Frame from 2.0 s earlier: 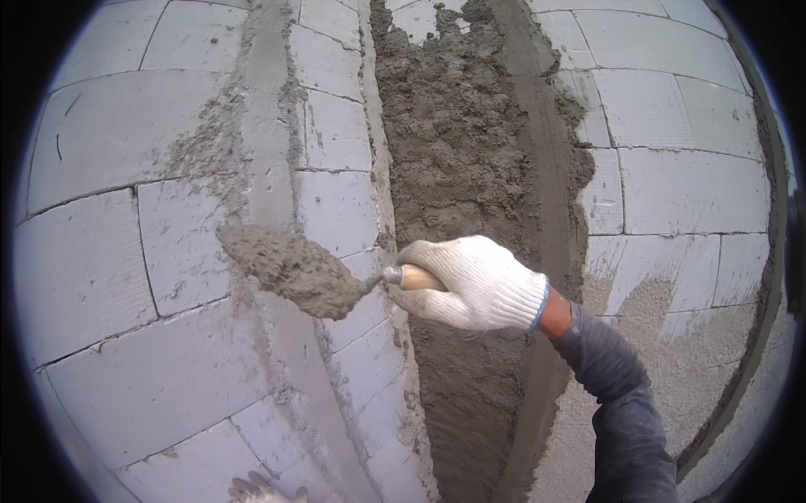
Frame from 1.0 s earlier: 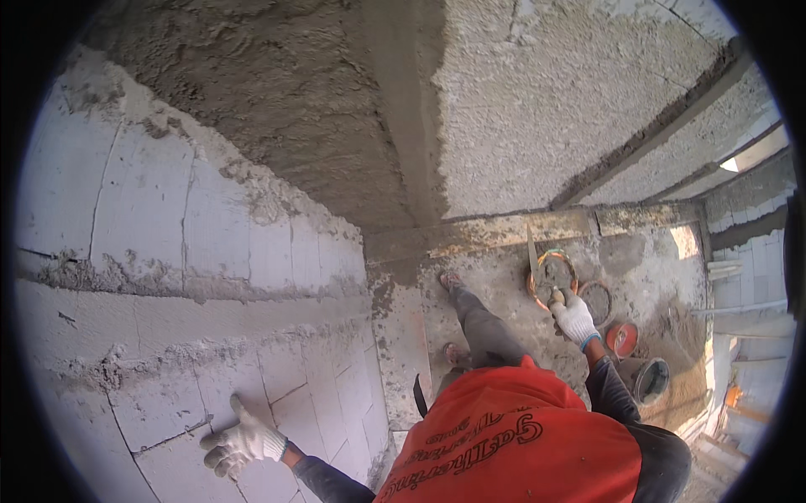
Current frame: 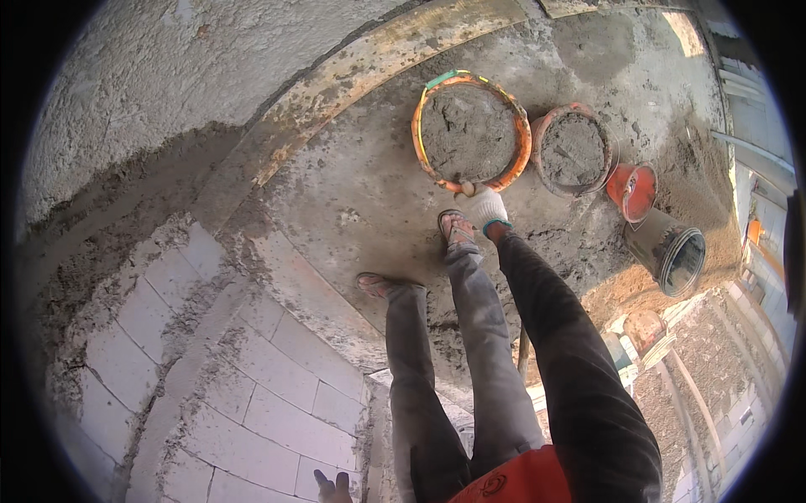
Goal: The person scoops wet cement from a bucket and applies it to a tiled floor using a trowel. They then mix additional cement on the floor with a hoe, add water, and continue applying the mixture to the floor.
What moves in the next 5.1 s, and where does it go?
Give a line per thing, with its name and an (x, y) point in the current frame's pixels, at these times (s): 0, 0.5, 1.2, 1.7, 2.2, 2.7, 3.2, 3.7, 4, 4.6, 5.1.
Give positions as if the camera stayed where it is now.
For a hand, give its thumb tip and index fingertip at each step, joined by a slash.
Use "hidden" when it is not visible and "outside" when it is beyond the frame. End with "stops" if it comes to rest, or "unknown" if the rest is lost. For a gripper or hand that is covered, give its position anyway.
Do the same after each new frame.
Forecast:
steel trowel with wooden handle: (463, 170) (525, 192) hidden hidden (127, 441) (561, 317) (513, 155) (493, 192) (504, 181) hidden hidden
left hand: (345, 477)/(317, 473) (339, 470)/(309, 467) outside outside (185, 501)/outside outside (349, 488)/(318, 481) (333, 473)/(300, 466) (302, 475)/(270, 478) outside outside
right hand: (466, 194)/(476, 191) (531, 231)/(542, 228) unknown

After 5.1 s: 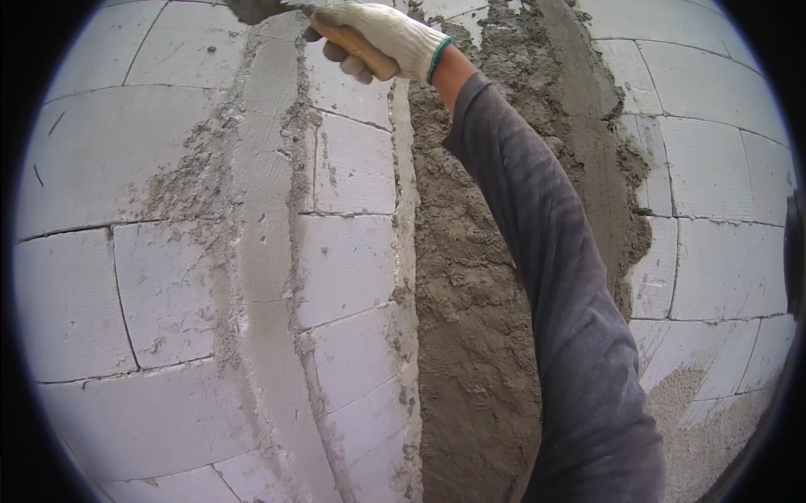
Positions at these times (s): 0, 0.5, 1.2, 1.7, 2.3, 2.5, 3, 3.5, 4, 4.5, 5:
steel trowel with wooden handle: (296, 13) hidden hidden hidden hidden outside (264, 323) (460, 163) outside hidden hidden
left hand: outside/(255, 499) outside/(262, 491) outside unknown
right hand: (340, 21)/(332, 44) outside unknown

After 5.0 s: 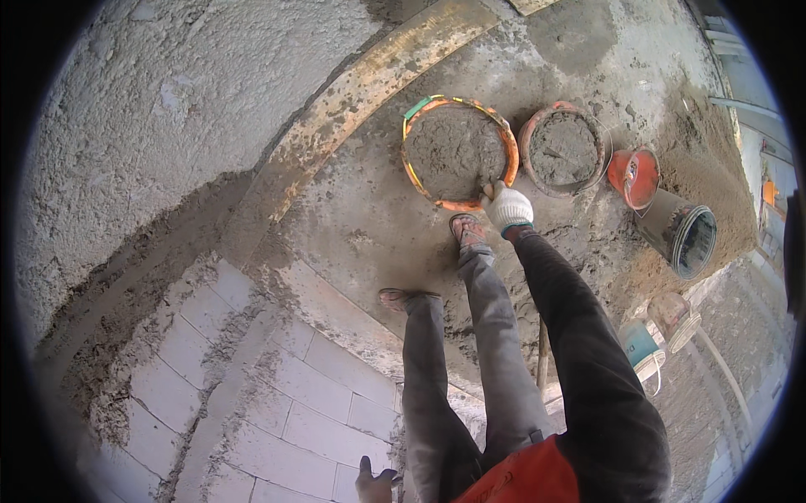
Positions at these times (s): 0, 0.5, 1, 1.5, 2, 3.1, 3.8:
steel trowel with wooden handle: (485, 174) (493, 209) hidden hidden hidden (525, 314) (441, 200)
left hand: (391, 473)/(363, 458) (364, 462)/(339, 455) outside outside unknown
right hand: (483, 199)/(496, 193) (501, 249)/(510, 253) unknown

